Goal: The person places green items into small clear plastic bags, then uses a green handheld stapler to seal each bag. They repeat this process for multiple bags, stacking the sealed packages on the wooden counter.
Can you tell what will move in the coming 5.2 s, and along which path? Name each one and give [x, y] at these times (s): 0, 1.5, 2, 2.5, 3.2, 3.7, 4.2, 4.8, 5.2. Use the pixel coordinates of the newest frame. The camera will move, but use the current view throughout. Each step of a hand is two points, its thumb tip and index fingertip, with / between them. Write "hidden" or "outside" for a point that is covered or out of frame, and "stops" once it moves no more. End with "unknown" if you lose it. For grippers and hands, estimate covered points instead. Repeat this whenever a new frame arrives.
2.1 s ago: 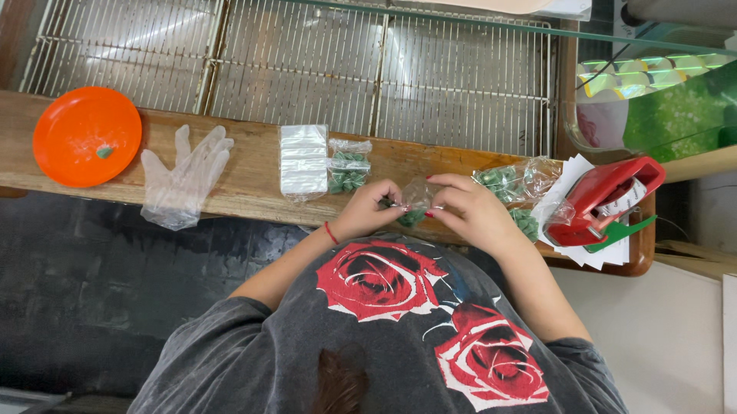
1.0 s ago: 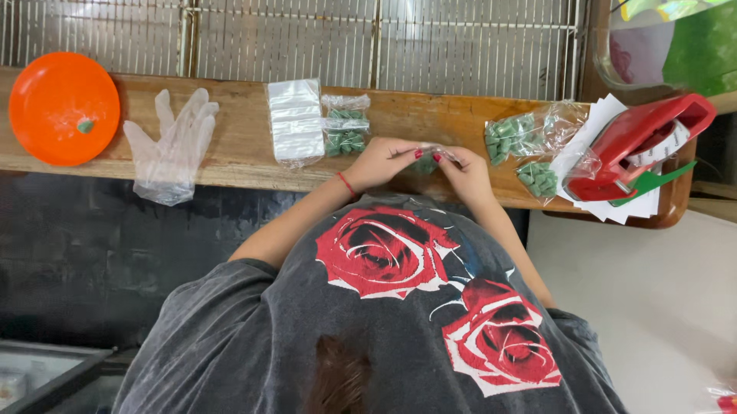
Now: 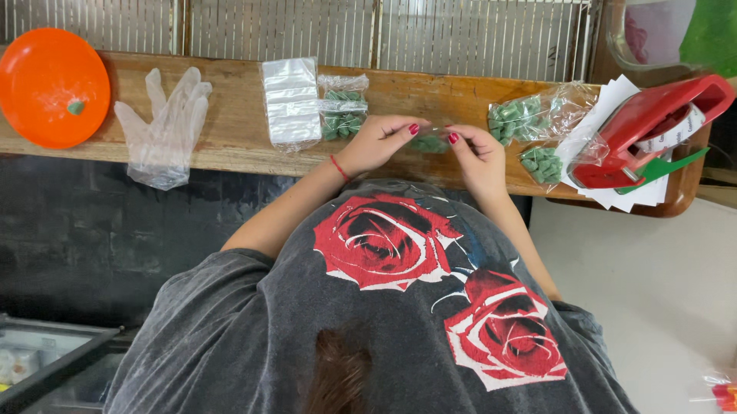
left hand: [418, 123]/[429, 118] [404, 120]/[415, 117] [413, 124]/[418, 121] [412, 125]/[420, 109] [407, 120]/[413, 118] [408, 126]/[415, 115] [404, 122]/[411, 124] [402, 124]/[410, 125] [417, 119]/[420, 98]
right hand: [452, 134]/[447, 126] [446, 131]/[445, 124] [451, 135]/[447, 132] [443, 131]/[442, 120] [451, 134]/[446, 131] [451, 135]/[445, 135] [449, 139]/[439, 142] [438, 133]/[437, 128] [441, 135]/[438, 134]

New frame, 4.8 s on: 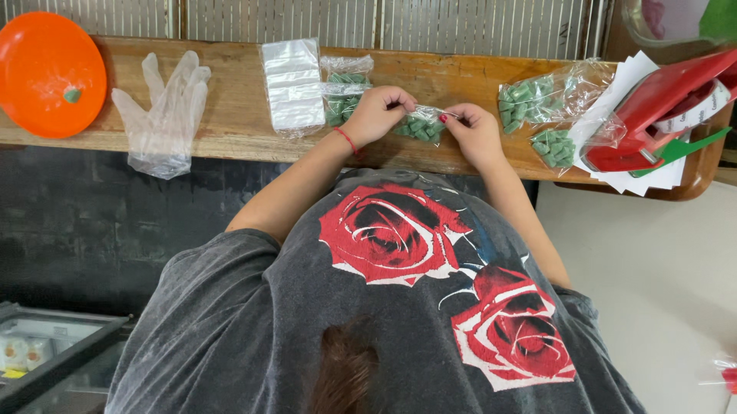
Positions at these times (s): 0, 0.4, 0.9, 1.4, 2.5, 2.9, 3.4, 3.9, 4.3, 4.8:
left hand: [406, 109]/[414, 109] [422, 103]/[424, 80] [422, 111]/[423, 110] [422, 115]/[424, 107] [419, 119]/[424, 107] [419, 118]/[424, 108] [420, 117]/[424, 109] [417, 115]/[421, 109] [416, 117]/[416, 111] [411, 114]/[416, 107]
right hand: [444, 118]/[442, 112] [447, 119]/[444, 119] [452, 118]/[449, 114] [442, 122]/[445, 113] [440, 124]/[447, 110] [440, 122]/[446, 112] [440, 123]/[445, 116] [450, 120]/[448, 116] [454, 119]/[449, 117] [508, 160]/[502, 164]

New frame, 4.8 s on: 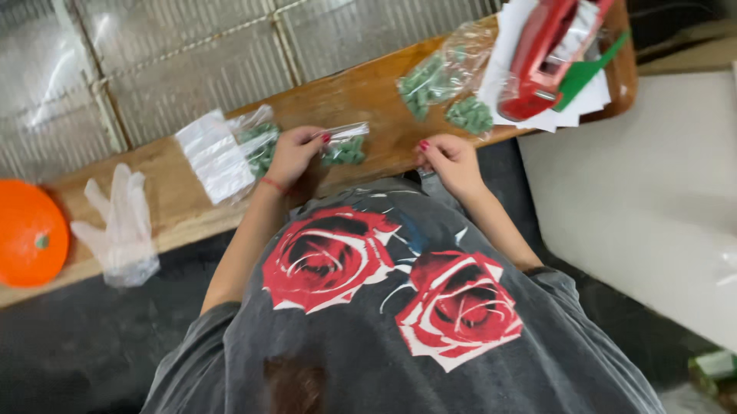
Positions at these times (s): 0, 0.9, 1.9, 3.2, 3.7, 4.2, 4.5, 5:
small clear bag of green items: [344, 146] [354, 158] [326, 158] [334, 159] [241, 194] [197, 220] stops
small clear bag of green items: [425, 86] [425, 86] [425, 86] [425, 86] [425, 86] [425, 86] [425, 86] [353, 114]
green handheld stapler: [583, 72] [623, 94] [349, 114] [342, 128] [401, 155] [365, 185] [473, 159] [521, 169]
left hand: [327, 139]/[329, 131] [316, 148]/[318, 145] [342, 134]/[344, 133] [355, 137]/[359, 138] [264, 177]/[265, 177] [236, 196]/[211, 183] [247, 183]/[233, 170] [360, 115]/[338, 69]
right hand: [422, 143]/[419, 149] [657, 82]/[643, 105] [391, 59]/[378, 57] [398, 65]/[384, 87] [493, 124]/[467, 114] [493, 126]/[465, 119] [615, 149]/[585, 114] [645, 129]/[611, 113]

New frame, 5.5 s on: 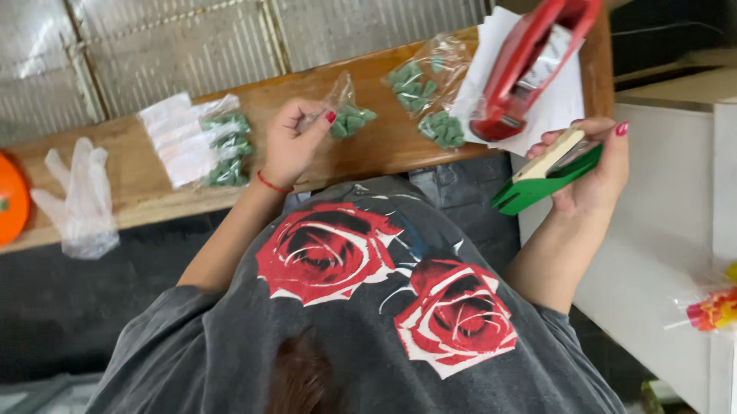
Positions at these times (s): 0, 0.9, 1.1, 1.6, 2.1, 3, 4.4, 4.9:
small clear bag of green items: [347, 114] [313, 132] [315, 132] [328, 135] [340, 139] [356, 151] [343, 148] [339, 139]
green handheld stapler: [546, 176] [409, 124] stops
left hand: [330, 116]/[323, 114] [317, 115]/[318, 112] [322, 113]/[322, 113] [333, 120]/[339, 118] [334, 131]/[334, 129] [346, 148]/[352, 143] [335, 135]/[344, 129] [329, 126]/[328, 108]
right hand: [621, 125]/[579, 129] [400, 61]/[407, 66] [386, 56]/[389, 52] [364, 113]/[364, 110] [363, 117]/[356, 115] [363, 159]/[362, 113] [363, 142]/[357, 119] [368, 120]/[361, 111]

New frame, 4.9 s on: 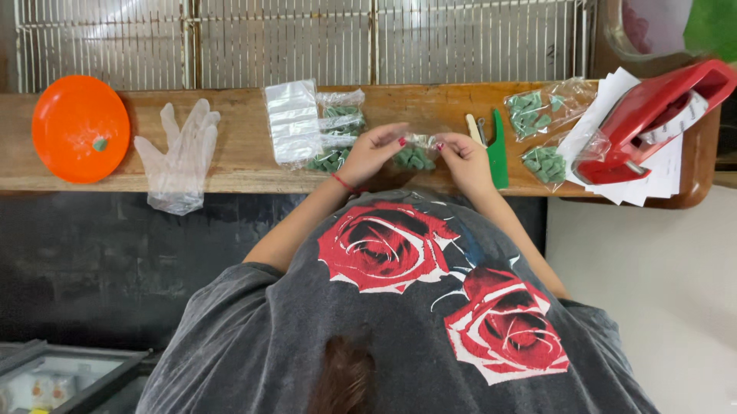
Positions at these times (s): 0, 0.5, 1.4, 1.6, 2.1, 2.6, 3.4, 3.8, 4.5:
small clear bag of green items: [416, 153] [418, 159] [418, 158] [415, 158] [421, 162] [423, 168] [425, 167] stops
left hand: [405, 140]/[408, 123] [395, 146]/[403, 146] [404, 147]/[406, 138] [405, 145]/[406, 137] [405, 153]/[414, 140] [406, 156]/[413, 151] [413, 157]/[419, 145] [413, 152]/[418, 138] [415, 146]/[417, 143]
right hand: [440, 143]/[436, 133] [445, 151]/[438, 143] [434, 156]/[434, 138] [432, 158]/[430, 145] [441, 155]/[434, 142] [443, 159]/[433, 155] [442, 159]/[436, 147] [437, 151]/[433, 147] [441, 148]/[437, 146]

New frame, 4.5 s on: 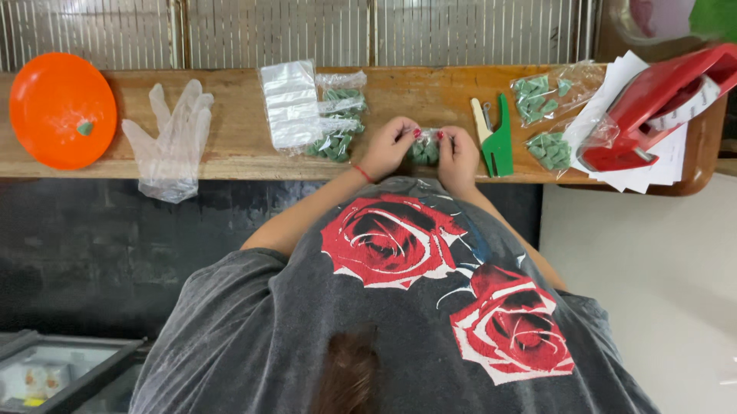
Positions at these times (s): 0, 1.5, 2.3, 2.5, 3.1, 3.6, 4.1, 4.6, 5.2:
green handheld stapler: [495, 138] [495, 138] [495, 138] [495, 138] [495, 138] [495, 138] [491, 126] [531, 149] [481, 131]
right hand: [444, 133]/[440, 131] [446, 130]/[443, 127] [445, 131]/[442, 127] [446, 132]/[442, 128] [448, 132]/[444, 127] [459, 131]/[465, 119] [472, 133]/[506, 110] [573, 127]/[545, 128] [531, 114]/[513, 97]

